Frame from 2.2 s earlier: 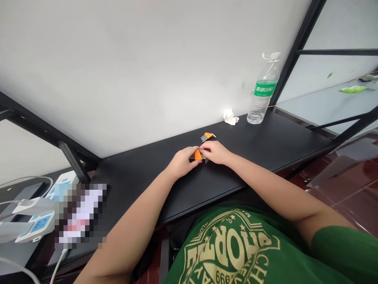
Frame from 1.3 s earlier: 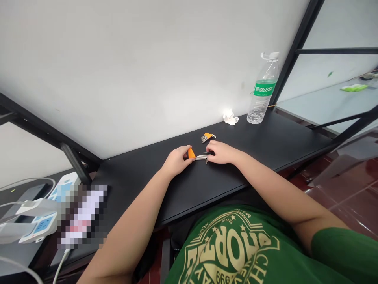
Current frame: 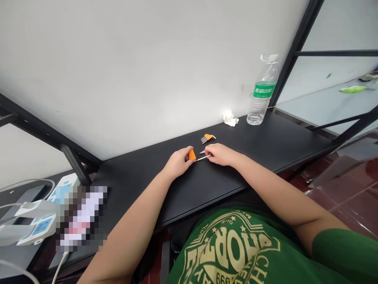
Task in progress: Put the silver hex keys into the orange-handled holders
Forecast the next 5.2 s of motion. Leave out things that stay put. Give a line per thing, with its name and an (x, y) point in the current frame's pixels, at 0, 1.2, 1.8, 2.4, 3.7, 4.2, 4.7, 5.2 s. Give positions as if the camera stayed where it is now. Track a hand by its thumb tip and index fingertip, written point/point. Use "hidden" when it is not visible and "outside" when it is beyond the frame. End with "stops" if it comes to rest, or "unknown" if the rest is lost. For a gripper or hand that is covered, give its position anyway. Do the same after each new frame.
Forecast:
left hand: (193, 160)/(194, 149) (198, 160)/(199, 155) (195, 160)/(195, 149) (195, 160)/(195, 149) (199, 161)/(200, 155) (197, 160)/(197, 149) stops
right hand: (209, 157)/(206, 157) (198, 161)/(199, 155) (208, 153)/(208, 155) (212, 158)/(211, 158) (200, 156)/(200, 157) (204, 153)/(206, 156) (213, 150)/(212, 153) (213, 156)/(214, 157)

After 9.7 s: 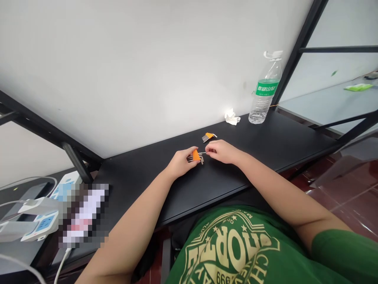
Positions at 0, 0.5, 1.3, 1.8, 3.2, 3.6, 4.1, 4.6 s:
thin silver hex key: hidden hidden hidden (213, 145) (213, 145) (206, 153) stops
right hand: (209, 153)/(208, 155) (202, 153)/(203, 153) (205, 157)/(204, 160) (219, 146)/(218, 147) (219, 147)/(219, 151) (214, 156)/(212, 157) (210, 152)/(210, 156) (209, 152)/(208, 157)

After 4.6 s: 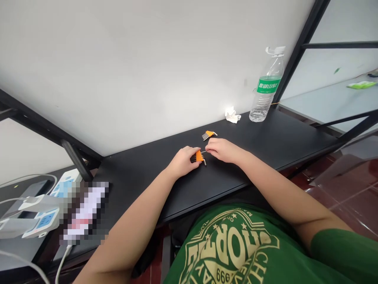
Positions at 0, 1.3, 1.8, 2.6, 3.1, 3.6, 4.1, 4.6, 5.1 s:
small silver hex key: hidden (213, 143) (209, 147) (202, 150) (202, 150) (199, 152) hidden hidden hidden
smallest silver hex key: hidden hidden hidden hidden hidden hidden (210, 152) (203, 150) (203, 149)
right hand: (209, 150)/(208, 155) (216, 143)/(215, 144) (215, 146)/(215, 150) (209, 150)/(207, 153) (209, 149)/(206, 153) (205, 151)/(200, 154) (217, 155)/(217, 156) (209, 149)/(206, 153) (209, 148)/(206, 153)

